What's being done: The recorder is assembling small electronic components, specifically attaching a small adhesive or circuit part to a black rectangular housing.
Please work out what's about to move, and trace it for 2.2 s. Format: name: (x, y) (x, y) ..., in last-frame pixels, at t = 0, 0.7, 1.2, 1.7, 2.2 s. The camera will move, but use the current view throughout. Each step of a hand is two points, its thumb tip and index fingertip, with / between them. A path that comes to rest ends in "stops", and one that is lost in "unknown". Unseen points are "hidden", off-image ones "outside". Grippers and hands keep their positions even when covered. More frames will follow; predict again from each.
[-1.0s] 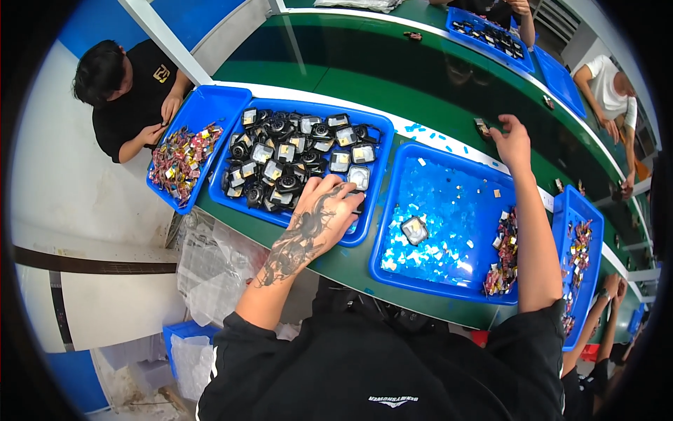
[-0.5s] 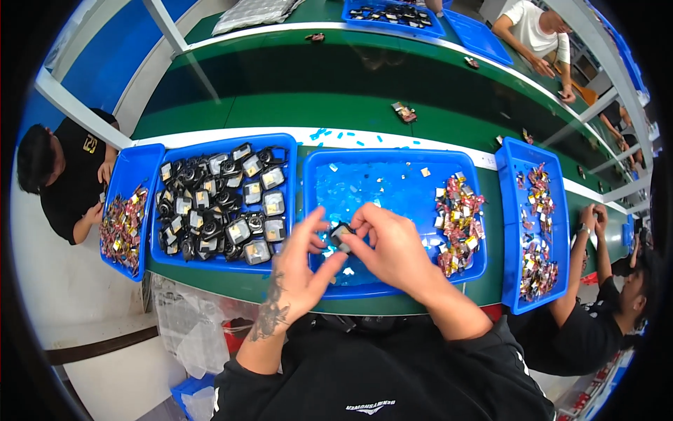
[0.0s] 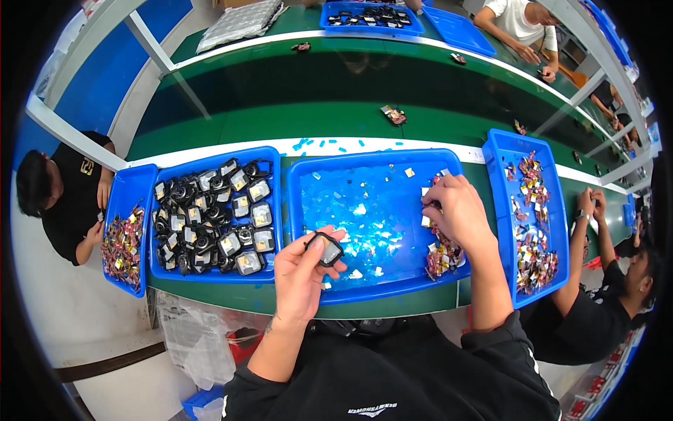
black rectangular housing: (325, 249) (340, 218) (329, 232) (368, 220) (365, 221)
small wired circuit part: hidden hidden (439, 235) (444, 225) (402, 247)
left hand: (318, 239)/(330, 226) (366, 243)/(369, 227) (343, 248)/(352, 230) (399, 257)/(397, 232) (393, 252)/(393, 228)
right hand: (430, 209)/(430, 200) (448, 196)/(449, 188) (446, 243)/(444, 231) (447, 226)/(449, 220) (406, 248)/(406, 240)

